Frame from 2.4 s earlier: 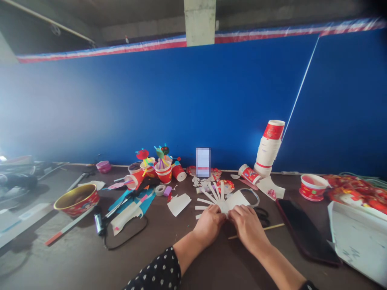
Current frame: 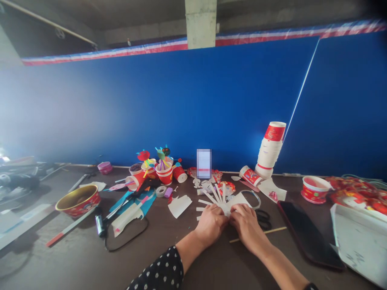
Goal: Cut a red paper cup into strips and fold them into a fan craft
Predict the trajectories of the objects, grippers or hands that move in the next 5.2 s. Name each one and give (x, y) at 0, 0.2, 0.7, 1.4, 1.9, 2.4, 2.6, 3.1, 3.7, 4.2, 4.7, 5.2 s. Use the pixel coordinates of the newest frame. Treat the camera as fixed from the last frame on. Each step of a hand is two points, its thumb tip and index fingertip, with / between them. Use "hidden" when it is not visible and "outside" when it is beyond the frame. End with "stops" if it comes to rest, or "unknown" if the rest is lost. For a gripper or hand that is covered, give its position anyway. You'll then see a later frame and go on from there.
left hand: (229, 220)/(226, 225) (228, 219)/(225, 224) (228, 219)/(226, 224) (214, 212)/(217, 216) (208, 240)/(216, 233) (219, 241)/(221, 241) (217, 245)/(218, 239) (223, 237)/(219, 238) (222, 239)/(222, 239) stops
right hand: (233, 216)/(230, 221) (232, 216)/(230, 221) (233, 216)/(229, 222) (232, 216)/(230, 223) (235, 215)/(233, 216) (227, 234)/(221, 233) (224, 240)/(218, 236) (223, 239)/(219, 239) (228, 235)/(225, 240) (228, 239)/(225, 243) (229, 236)/(225, 241) (242, 238)/(237, 237)

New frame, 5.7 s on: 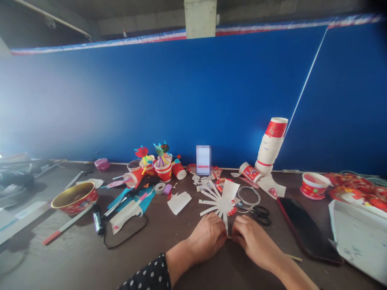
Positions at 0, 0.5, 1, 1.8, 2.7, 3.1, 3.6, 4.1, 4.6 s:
thin wooden stick: (289, 256) (282, 249) (280, 251) (279, 250) (277, 247) stops
left hand: (225, 236)/(225, 237) (225, 235)/(223, 240) (224, 236)/(224, 238) (223, 235)/(221, 239) (223, 234)/(219, 239) (221, 233)/(220, 236) (223, 230)/(221, 235) (222, 235)/(222, 237) (217, 236)/(220, 241)
right hand: (239, 235)/(236, 241) (236, 236)/(232, 241) (234, 232)/(228, 238) (236, 236)/(232, 247) (234, 243)/(227, 246) (234, 239)/(227, 245) (239, 237)/(229, 239) (235, 233)/(229, 241) (237, 243)/(227, 245)

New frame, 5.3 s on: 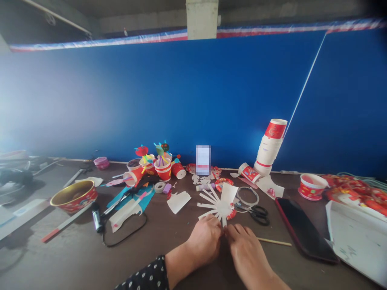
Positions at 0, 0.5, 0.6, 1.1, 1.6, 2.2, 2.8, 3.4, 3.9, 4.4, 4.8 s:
thin wooden stick: (273, 241) (274, 240) (274, 240) (270, 237) (271, 236) (271, 234) (269, 231) (269, 230) (270, 225) stops
left hand: (218, 239)/(220, 239) (222, 241)/(222, 239) (222, 241)/(221, 240) (220, 236)/(222, 237) (217, 236)/(223, 237) (222, 235)/(225, 227) (222, 235)/(225, 225) (222, 236)/(225, 224) (221, 241)/(225, 221) (223, 217)/(222, 223) (224, 214)/(222, 222)
right hand: (233, 236)/(225, 238) (237, 232)/(226, 233) (236, 233)/(228, 237) (237, 240)/(228, 239) (235, 235)/(226, 234) (237, 231)/(225, 222) (233, 229)/(223, 220) (236, 228)/(224, 221) (239, 219)/(232, 217) (241, 216)/(237, 223) (242, 216)/(238, 222)

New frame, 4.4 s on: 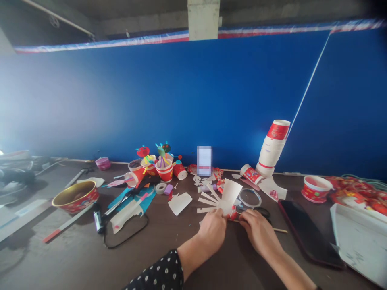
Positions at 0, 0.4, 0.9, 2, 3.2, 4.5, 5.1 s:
thin wooden stick: (275, 230) (275, 229) (280, 233) (284, 237) (273, 238) (272, 238) (282, 241)
right hand: (243, 218)/(240, 225) (245, 219)/(240, 225) (246, 219)/(242, 226) (246, 222)/(242, 226) (231, 215)/(227, 217) (230, 216)/(225, 218) (238, 209)/(234, 206)

